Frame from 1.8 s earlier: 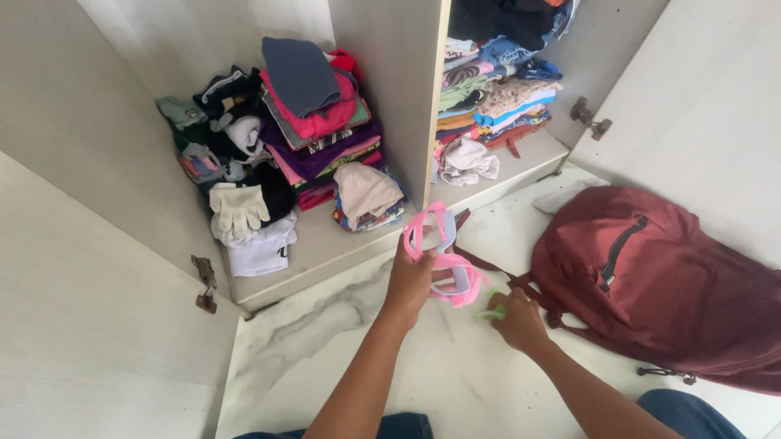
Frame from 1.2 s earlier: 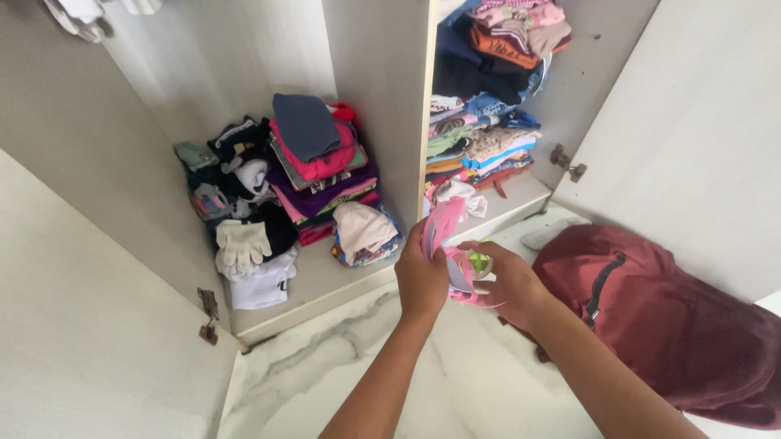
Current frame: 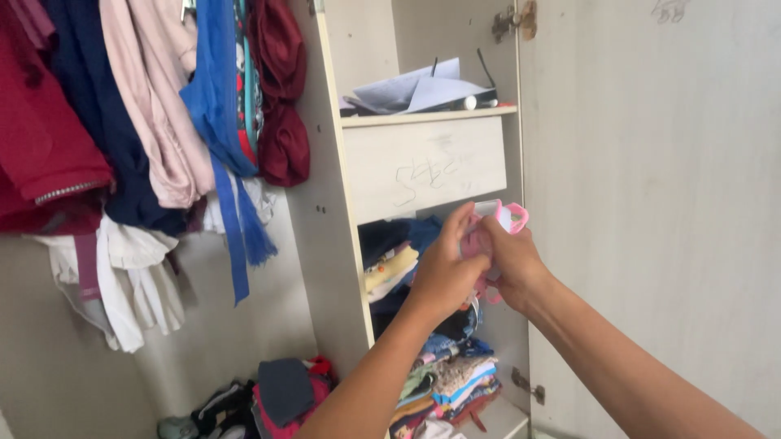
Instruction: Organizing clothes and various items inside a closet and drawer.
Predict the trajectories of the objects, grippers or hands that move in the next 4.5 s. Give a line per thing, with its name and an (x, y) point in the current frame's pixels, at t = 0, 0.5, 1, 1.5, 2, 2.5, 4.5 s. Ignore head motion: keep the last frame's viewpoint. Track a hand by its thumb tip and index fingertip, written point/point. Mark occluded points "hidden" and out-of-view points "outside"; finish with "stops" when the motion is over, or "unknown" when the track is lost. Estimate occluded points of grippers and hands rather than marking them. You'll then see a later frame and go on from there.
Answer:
pink swimming goggles: (495, 229) (463, 197) (463, 173) (496, 179) (554, 171) (570, 170) (573, 22)
green swimming goggles: hidden hidden hidden (499, 184) (564, 173) (582, 171) (557, 32)
cream wooden drawer: (425, 168) (425, 168) (422, 157) (448, 171) (506, 172) (510, 178) (510, 178)
left hand: (485, 260)/(468, 205) (378, 189)/(380, 212) (375, 180)/(385, 195) (400, 202)/(401, 206) (462, 195)/(444, 190) (346, 101)/(394, 127) (408, 109)/(368, 144)
right hand: (483, 222)/(475, 227) (474, 167)/(466, 171) (480, 147)/(465, 149) (515, 154)/(504, 156) (581, 146)/(572, 138) (597, 146)/(582, 141) (565, 39)/(567, 50)

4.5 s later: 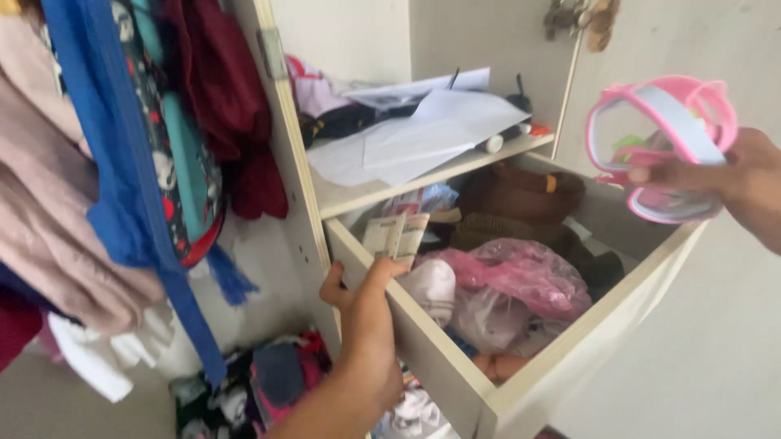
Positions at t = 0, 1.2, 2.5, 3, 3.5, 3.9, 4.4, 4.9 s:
pink swimming goggles: (659, 149) (493, 131) (464, 150) (462, 149) (460, 139) (474, 116) (397, 137) (394, 146)
green swimming goggles: (631, 151) (473, 143) (468, 156) (468, 155) (462, 144) (467, 128) (392, 147) (394, 144)
left hand: (410, 260)/(356, 250) (394, 181)/(404, 170) (388, 156)/(383, 137) (405, 165)/(396, 146) (390, 151)/(384, 139) (416, 168)/(398, 134) (415, 172)/(373, 97) (403, 176)/(387, 125)
right hand: (639, 184)/(636, 170) (482, 124)/(483, 143) (446, 143)/(459, 165) (447, 138)/(455, 162) (447, 124)/(454, 148) (462, 88)/(449, 112) (390, 97)/(381, 128) (448, 152)/(469, 157)

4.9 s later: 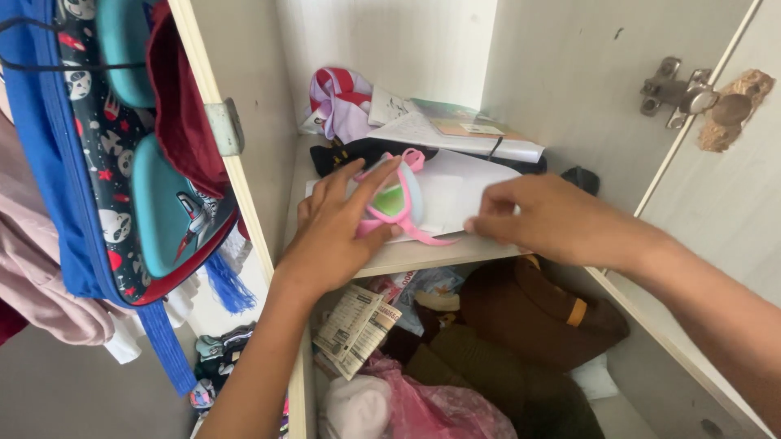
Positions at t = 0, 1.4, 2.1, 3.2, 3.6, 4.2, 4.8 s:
pink swimming goggles: (393, 199) (305, 161) stops
brown cap with orange stripe: (543, 311) (535, 228) (391, 143) (405, 169) stops
olive green beret: (494, 384) (494, 384) (494, 384) (494, 384) (481, 380) (491, 253) (393, 121)
left hand: (399, 236)/(395, 165) (403, 246)/(402, 184) (368, 219)/(344, 134) (359, 214)/(388, 141) (377, 223)/(404, 200) (376, 201)/(395, 175) (390, 189)/(382, 131)
right hand: (468, 223)/(502, 233) (561, 154)/(540, 163) (404, 98)/(400, 93) (443, 377)/(414, 311) (480, 383)/(451, 339) (532, 172)/(499, 168) (439, 116)/(432, 123)

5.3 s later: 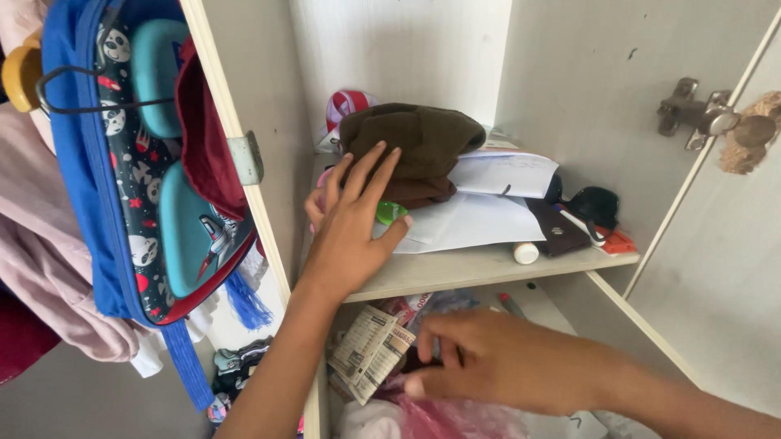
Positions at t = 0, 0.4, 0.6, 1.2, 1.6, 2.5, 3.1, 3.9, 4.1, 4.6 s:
pink plastic bag: (454, 417) (491, 399) (560, 376) stops
brown bear-print socks: (421, 360) (421, 360) (421, 360) (430, 370) (455, 288) (400, 239) (173, 320) (24, 438) (65, 425) outside
left hand: (407, 226)/(396, 154) (410, 228)/(414, 175) (405, 224)/(411, 173) (400, 221)/(408, 173) (434, 273)/(431, 228) (428, 269)/(413, 193) (242, 343)/(226, 243) outside/(85, 360) outside/(109, 371) (117, 382)/(135, 368)
right hand: (424, 381)/(439, 367) (499, 350)/(501, 352) (547, 309)/(550, 310) (452, 396)/(435, 351) (452, 275)/(441, 276) (454, 225)/(452, 205) (302, 256)/(298, 238) (141, 390)/(169, 378) (149, 400)/(181, 377) (159, 407)/(170, 386)

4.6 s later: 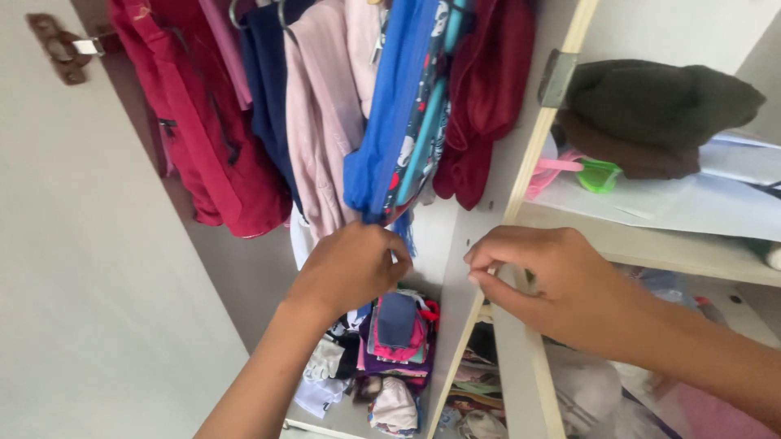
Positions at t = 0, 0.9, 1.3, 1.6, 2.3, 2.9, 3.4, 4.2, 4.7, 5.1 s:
pale pink striped socks: (583, 384) (564, 381) (680, 256) (707, 234) (690, 183) (663, 239) (520, 324) (348, 327) (352, 323) (362, 299)
left hand: (402, 261)/(412, 255) (748, 220)/(736, 229) (742, 201)/(732, 220) (769, 252)/(755, 199) (729, 163)/(723, 163) (657, 186)/(655, 221) (407, 348)/(446, 339) (290, 344)/(302, 344) (312, 343)/(314, 330) (340, 315)/(338, 312)
right hand: (481, 286)/(481, 274) (647, 404)/(599, 357) (762, 242)/(724, 250) outside/(761, 226) (771, 188)/(725, 190) (724, 244)/(681, 251) (556, 401)/(568, 345) (335, 375)/(342, 353) (347, 348)/(350, 337) (357, 314)/(358, 309)

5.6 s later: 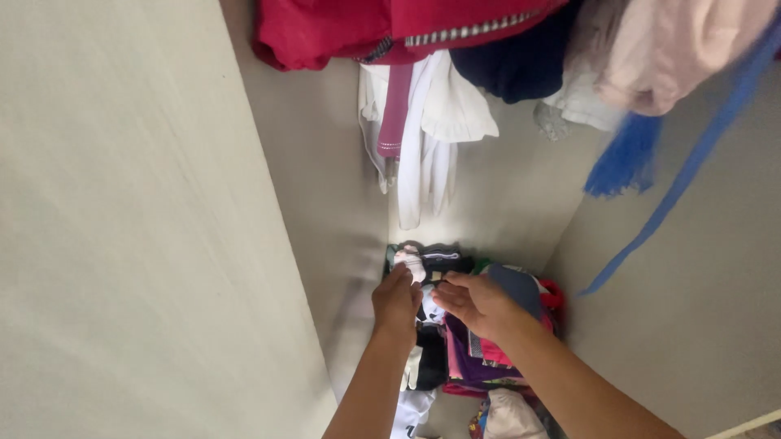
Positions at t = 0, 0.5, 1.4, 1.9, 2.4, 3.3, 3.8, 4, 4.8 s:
left hand: (411, 276)/(408, 262) (417, 249)/(436, 232) unknown
right hand: (453, 275)/(448, 278) (495, 267)/(484, 258) unknown

